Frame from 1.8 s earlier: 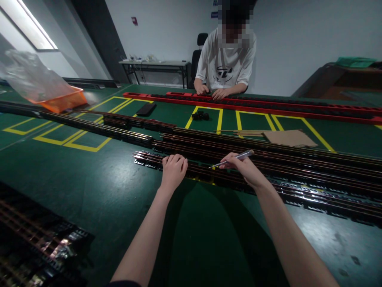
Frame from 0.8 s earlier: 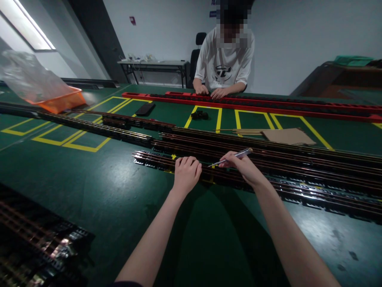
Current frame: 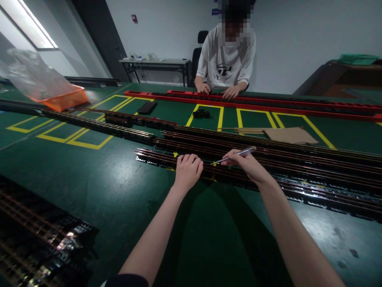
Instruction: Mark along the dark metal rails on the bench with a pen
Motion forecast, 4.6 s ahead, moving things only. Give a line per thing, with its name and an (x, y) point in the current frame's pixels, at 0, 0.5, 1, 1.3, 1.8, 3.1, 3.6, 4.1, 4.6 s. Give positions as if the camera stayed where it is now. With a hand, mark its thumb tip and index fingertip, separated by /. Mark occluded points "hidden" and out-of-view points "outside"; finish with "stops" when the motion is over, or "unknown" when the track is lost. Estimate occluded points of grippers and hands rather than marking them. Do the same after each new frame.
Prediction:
silver pen-like tool: (235, 156) (239, 156) (243, 159) (247, 159) (251, 159) (244, 158) (243, 158) (250, 158) (252, 157)
left hand: (201, 162)/(201, 164) (201, 162)/(201, 164) (201, 162)/(201, 163) (201, 162)/(201, 163) (201, 162)/(201, 163) (195, 159)/(195, 162) (190, 157)/(190, 160) (190, 158)/(192, 160) (203, 164)/(203, 164)
right hand: (225, 154)/(225, 159) (230, 155)/(229, 160) (235, 157)/(233, 162) (238, 157)/(237, 162) (242, 157)/(240, 162) (234, 155)/(233, 160) (235, 156)/(233, 160) (241, 155)/(240, 160) (244, 154)/(243, 160)

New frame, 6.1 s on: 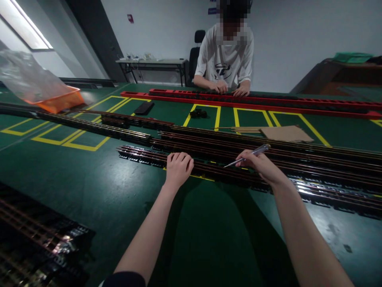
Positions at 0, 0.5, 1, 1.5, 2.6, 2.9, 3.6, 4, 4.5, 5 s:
long dark rail with copper strips: (240, 177) (238, 177) (238, 177) (236, 176) (233, 175) (233, 175) (232, 175) (231, 176) stops
left hand: (191, 159)/(191, 162) (205, 167)/(206, 164) (202, 165)/(204, 163) (191, 161)/(193, 160) (202, 169)/(206, 164) (202, 169)/(206, 164) (199, 167)/(206, 165) (196, 166)/(205, 163) (195, 168)/(207, 161) (204, 170)/(208, 163)

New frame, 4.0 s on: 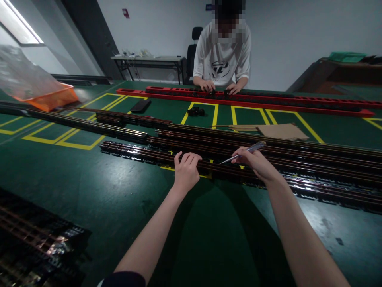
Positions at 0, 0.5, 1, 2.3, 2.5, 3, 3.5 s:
left hand: (194, 164)/(202, 161) (193, 166)/(205, 159) (202, 168)/(206, 161) stops

